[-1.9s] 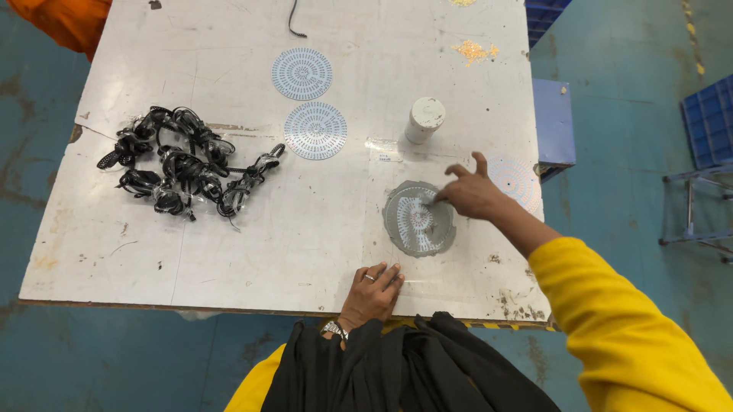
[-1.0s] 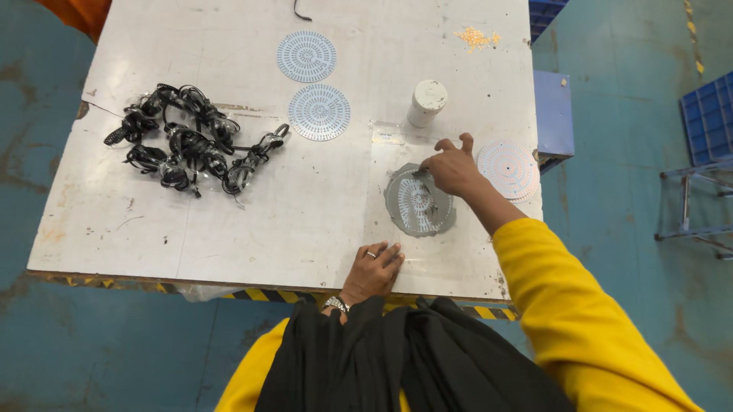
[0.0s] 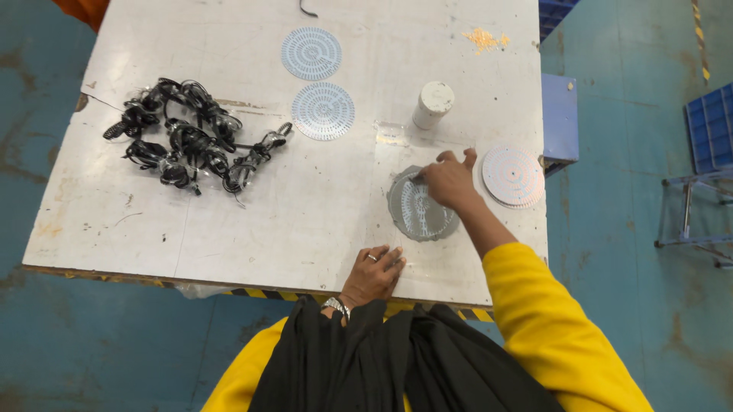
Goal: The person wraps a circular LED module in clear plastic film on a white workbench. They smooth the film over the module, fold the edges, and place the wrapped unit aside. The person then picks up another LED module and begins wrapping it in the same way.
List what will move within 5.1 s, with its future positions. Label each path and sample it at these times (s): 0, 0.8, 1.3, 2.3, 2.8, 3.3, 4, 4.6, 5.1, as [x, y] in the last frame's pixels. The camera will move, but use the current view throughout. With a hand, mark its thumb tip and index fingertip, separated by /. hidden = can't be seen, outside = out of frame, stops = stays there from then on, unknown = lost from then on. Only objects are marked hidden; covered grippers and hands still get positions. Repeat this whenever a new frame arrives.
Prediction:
black flat scraper: [418, 179] [428, 242] [427, 210] [414, 162] [400, 170] [397, 178] [420, 158] [390, 170] [405, 174]
left hand: [399, 270]/[404, 259] [399, 275]/[405, 262] [398, 274]/[403, 261] [397, 268]/[402, 256] [386, 270]/[391, 259] [377, 270]/[383, 257] [376, 269]/[380, 258] [379, 264]/[384, 251] [380, 268]/[386, 254]
right hand: [432, 177]/[410, 175] [445, 240]/[429, 240] [443, 209]/[421, 209] [418, 163]/[404, 158] [411, 172]/[396, 177] [402, 176]/[393, 189] [435, 161]/[413, 163] [399, 166]/[386, 168] [393, 208]/[383, 216]

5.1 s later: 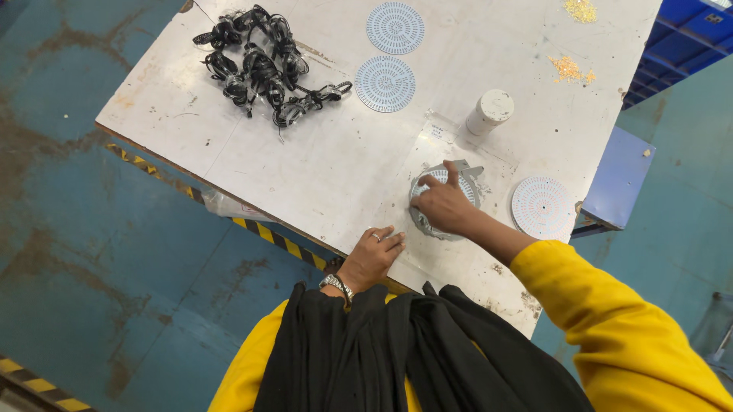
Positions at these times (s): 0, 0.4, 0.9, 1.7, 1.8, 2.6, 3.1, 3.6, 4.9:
black flat scraper: [453, 175] [463, 182] [475, 191] [461, 192] [467, 202] [443, 215] [439, 177] [460, 211] [491, 157]
right hand: [426, 203]/[413, 208] [449, 238]/[442, 235] [482, 191]/[457, 186] [472, 190]/[451, 195] [478, 201]/[455, 204] [450, 218]/[437, 222] [449, 178]/[427, 182] [474, 206]/[447, 213] [488, 162]/[493, 118]

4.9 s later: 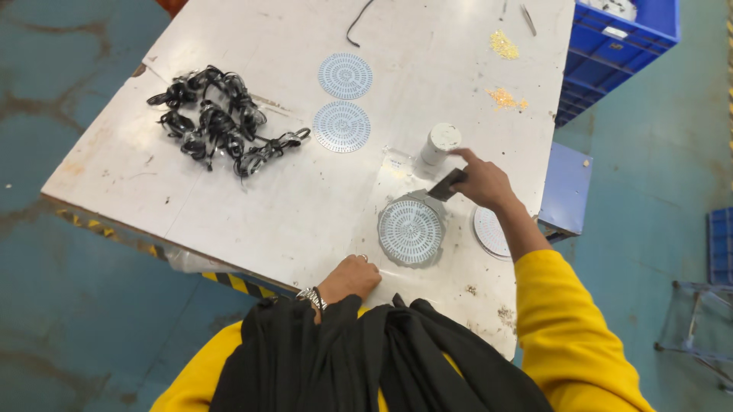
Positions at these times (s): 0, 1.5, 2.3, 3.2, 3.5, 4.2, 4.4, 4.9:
black flat scraper: [447, 184] [443, 168] stops
clear plastic film with grey paste: [411, 230] [430, 194] [439, 192] [443, 209] [442, 206] [437, 216] [435, 218] [430, 221]
round white LED board: [499, 230] [499, 230] [499, 230] [445, 279] [445, 274] [443, 277] [433, 286] [425, 266]
left hand: [368, 283]/[368, 283] [425, 217]/[426, 212] [416, 211]/[417, 212] [396, 232]/[399, 227] [391, 231]/[394, 226] [401, 245]/[403, 242] [400, 250]/[402, 247] [393, 261]/[395, 258]
right hand: [447, 189]/[445, 148] [398, 225]/[411, 206] [463, 260]/[476, 245] [423, 289]/[440, 265] [468, 232]/[488, 204] [435, 294]/[451, 267] [423, 307]/[450, 286] [407, 280]/[439, 260]

